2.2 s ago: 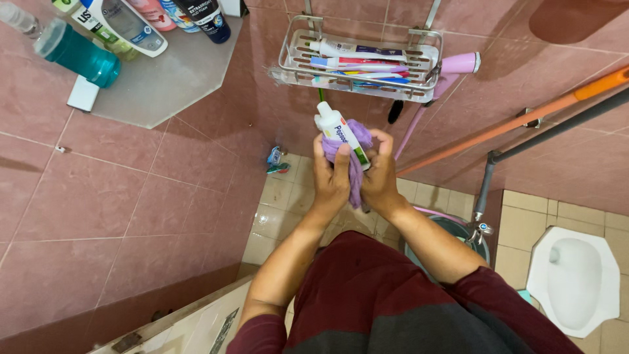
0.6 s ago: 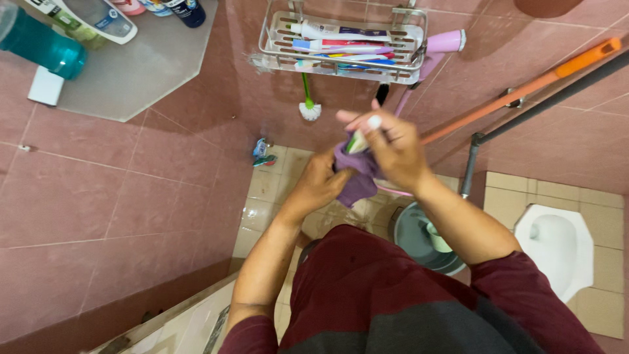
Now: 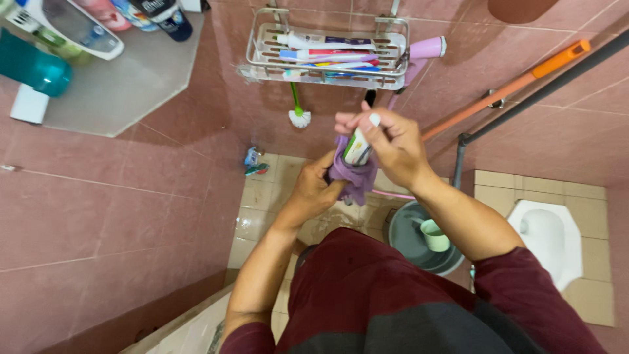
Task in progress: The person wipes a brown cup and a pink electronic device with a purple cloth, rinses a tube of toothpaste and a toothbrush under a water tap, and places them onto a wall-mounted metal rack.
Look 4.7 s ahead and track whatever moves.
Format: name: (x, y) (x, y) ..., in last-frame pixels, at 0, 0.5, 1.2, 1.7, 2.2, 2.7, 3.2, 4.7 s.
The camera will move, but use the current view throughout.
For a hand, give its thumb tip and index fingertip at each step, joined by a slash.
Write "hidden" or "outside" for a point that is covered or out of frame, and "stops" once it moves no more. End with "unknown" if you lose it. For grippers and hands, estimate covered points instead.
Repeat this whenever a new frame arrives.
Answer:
green and white toothpaste tube: (361, 144) (363, 137) (389, 138) hidden hidden hidden hidden hidden
purple cloth: (354, 175) (314, 165) (355, 181) (345, 178) (359, 179) (444, 170) (465, 182) (465, 182)
blue and white toothpaste tube: (326, 41) (326, 41) (326, 41) (326, 41) (326, 41) (326, 41) (326, 41) (254, 162)
pink spray head with hose: (427, 49) (427, 49) (427, 49) (427, 49) (427, 49) (427, 49) (427, 49) (353, 153)
left hand: (345, 178)/(356, 162) (298, 152)/(311, 139) (360, 188)/(365, 174) (358, 182)/(364, 163) (369, 166)/(369, 154) (419, 181)/(423, 169) (417, 178)/(418, 172) (249, 163)/(237, 150)
right hand: (365, 122)/(351, 127) (402, 97)/(377, 98) (406, 114)/(391, 113) unknown

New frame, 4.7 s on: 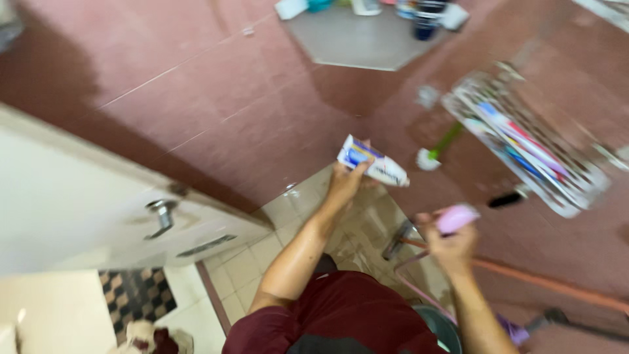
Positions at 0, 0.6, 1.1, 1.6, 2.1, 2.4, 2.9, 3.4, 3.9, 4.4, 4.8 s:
blue and white toothpaste tube: (372, 162) (318, 175) (297, 162) (311, 161) (342, 153) (373, 158) (381, 168) (357, 151) (360, 150) (366, 152) (374, 157)
pink spray head with hose: (455, 219) (333, 202) (303, 184) (323, 201) (368, 222) (406, 237) (413, 248) (367, 228) (354, 227) (354, 230) (367, 229)
left hand: (370, 160)/(367, 144) (305, 186)/(306, 175) (301, 173)/(302, 160) (305, 159)/(317, 162) (332, 145)/(349, 159) (381, 163)/(379, 153) (381, 164)/(392, 160) (361, 148)/(361, 145) (348, 133)/(363, 156) (356, 137)/(368, 156) (383, 173)/(380, 148)
right hand: (425, 220)/(440, 218) (323, 206)/(329, 205) (293, 188)/(301, 190) (312, 205)/(320, 205) (355, 219)/(363, 224) (389, 232)/(396, 237) (395, 241)/(404, 248) (354, 223)/(361, 228) (344, 219)/(351, 228) (347, 223)/(352, 227) (359, 220)/(364, 224)

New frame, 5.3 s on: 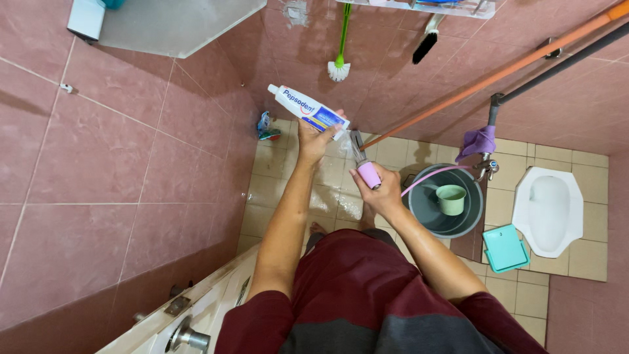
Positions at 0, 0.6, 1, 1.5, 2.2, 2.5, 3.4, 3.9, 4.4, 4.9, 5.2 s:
blue and white toothpaste tube: (311, 111) (307, 113) (315, 123) (318, 120) (313, 119) (325, 119) (329, 103) (331, 100) (339, 111) (326, 117) (325, 116)
pink spray head with hose: (369, 174) (374, 180) (377, 182) (365, 180) (363, 190) (372, 187) (375, 187) (388, 185) (385, 189) (393, 181) (393, 183)
left hand: (339, 126)/(316, 101) (316, 112)/(313, 104) (321, 113)/(311, 92) (329, 118)/(323, 102) (308, 90)/(317, 95) (313, 91)/(328, 96) (338, 99)/(324, 90) (354, 118)/(335, 91) (345, 105)/(348, 103) (336, 109)/(331, 101) (336, 117)/(331, 107)
right hand: (350, 177)/(353, 175) (352, 179)/(361, 181) (350, 181)/(357, 181) (343, 177)/(349, 179) (345, 186)/(347, 184) (349, 183)/(357, 186) (355, 182)/(362, 186) (366, 179)/(371, 180) (362, 184)/(368, 187) (365, 178)/(372, 181) (366, 179)/(372, 182)

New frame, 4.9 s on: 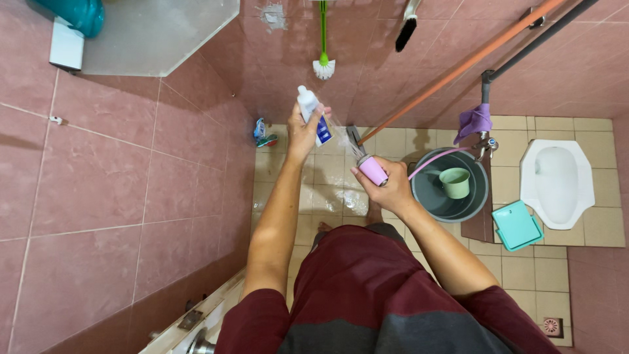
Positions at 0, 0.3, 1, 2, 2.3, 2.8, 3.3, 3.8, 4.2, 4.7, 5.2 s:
purple cloth: (474, 121) (474, 121) (474, 121) (474, 121) (474, 121) (474, 121) (474, 121) (474, 121) (493, 121) (425, 88) (391, 84)
blue and white toothpaste tube: (313, 115) (312, 115) (301, 109) (327, 119) (314, 100) (297, 105) (324, 104) (341, 130) (378, 102) (413, 97) (387, 72)
pink spray head with hose: (372, 170) (374, 172) (365, 185) (384, 180) (417, 145) outside outside outside stops
chrome tap handle: (492, 144) (492, 144) (492, 144) (492, 144) (492, 144) (501, 137) (507, 133) (512, 130) (505, 137) (497, 145) (497, 145)
left hand: (322, 106)/(317, 99) (323, 114)/(318, 105) (312, 101)/(304, 101) (330, 114)/(324, 105) (319, 108)/(313, 105) (301, 109)/(294, 105) (331, 108)/(323, 107) (344, 116)/(337, 107) (360, 80)/(379, 87) (390, 70)/(415, 70) (365, 82)/(391, 67)
right hand: (355, 171)/(363, 173) (356, 172)/(363, 174) (350, 185)/(357, 187) (366, 180)/(372, 182) (408, 155)/(403, 143) outside outside (506, 111)/(531, 104) (506, 119)/(508, 115) (444, 102)/(448, 95) (385, 121)/(389, 98)

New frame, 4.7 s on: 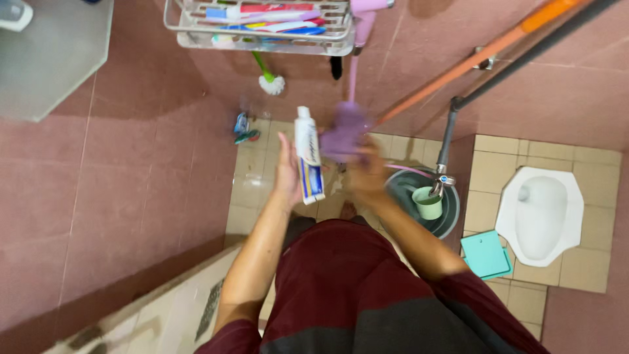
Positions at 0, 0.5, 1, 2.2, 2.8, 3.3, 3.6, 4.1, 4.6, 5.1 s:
purple cloth: (345, 134) (292, 140) (254, 169) (311, 175) (238, 178) (291, 143) (273, 133) (257, 138) (272, 164) (230, 157)
blue and white toothpaste tube: (309, 157) (265, 141) (214, 130) (300, 131) (294, 119) (281, 102) (279, 129) (278, 168) (226, 144) (197, 149)
left hand: (278, 134)/(315, 127) (239, 154)/(274, 134) (225, 157)/(226, 135) (284, 178)/(293, 172) (209, 178)/(216, 156) (289, 184)/(281, 150) (252, 154)/(239, 119) (206, 144)/(213, 125) (244, 168)/(257, 151) (200, 172)/(200, 157)
right hand: (350, 156)/(353, 150) (268, 188)/(269, 166) (279, 182)/(285, 168) (289, 112)/(293, 92) (315, 73)/(295, 49) (295, 105)/(260, 67) (244, 143)/(243, 89) (271, 170)/(277, 131) (271, 185)/(272, 160) (273, 199)/(273, 174)

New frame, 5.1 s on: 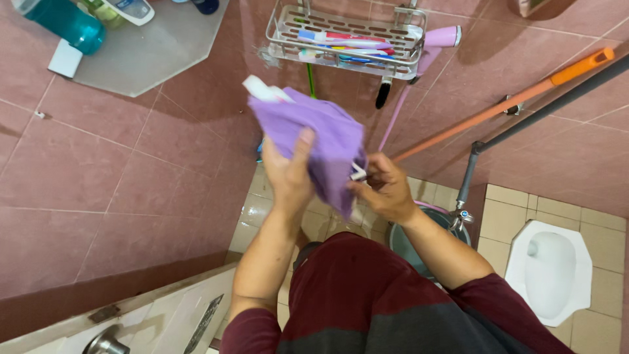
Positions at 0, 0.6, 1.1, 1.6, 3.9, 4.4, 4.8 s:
purple cloth: (319, 143) (361, 183) (309, 174) (373, 150) (364, 179) (427, 182) (483, 188)
blue and white toothpaste tube: (305, 126) (371, 138) (409, 126) (392, 127) hidden hidden hidden
left hand: (315, 140)/(314, 129) (365, 182)/(366, 170) (293, 174)/(316, 167) (389, 206)/(392, 156) (360, 187)/(367, 183) (406, 190)/(404, 179) (423, 194)/(426, 185)
right hand: (353, 185)/(358, 161) (367, 149)/(362, 121) (425, 100)/(420, 79) (411, 123)/(385, 93) unknown

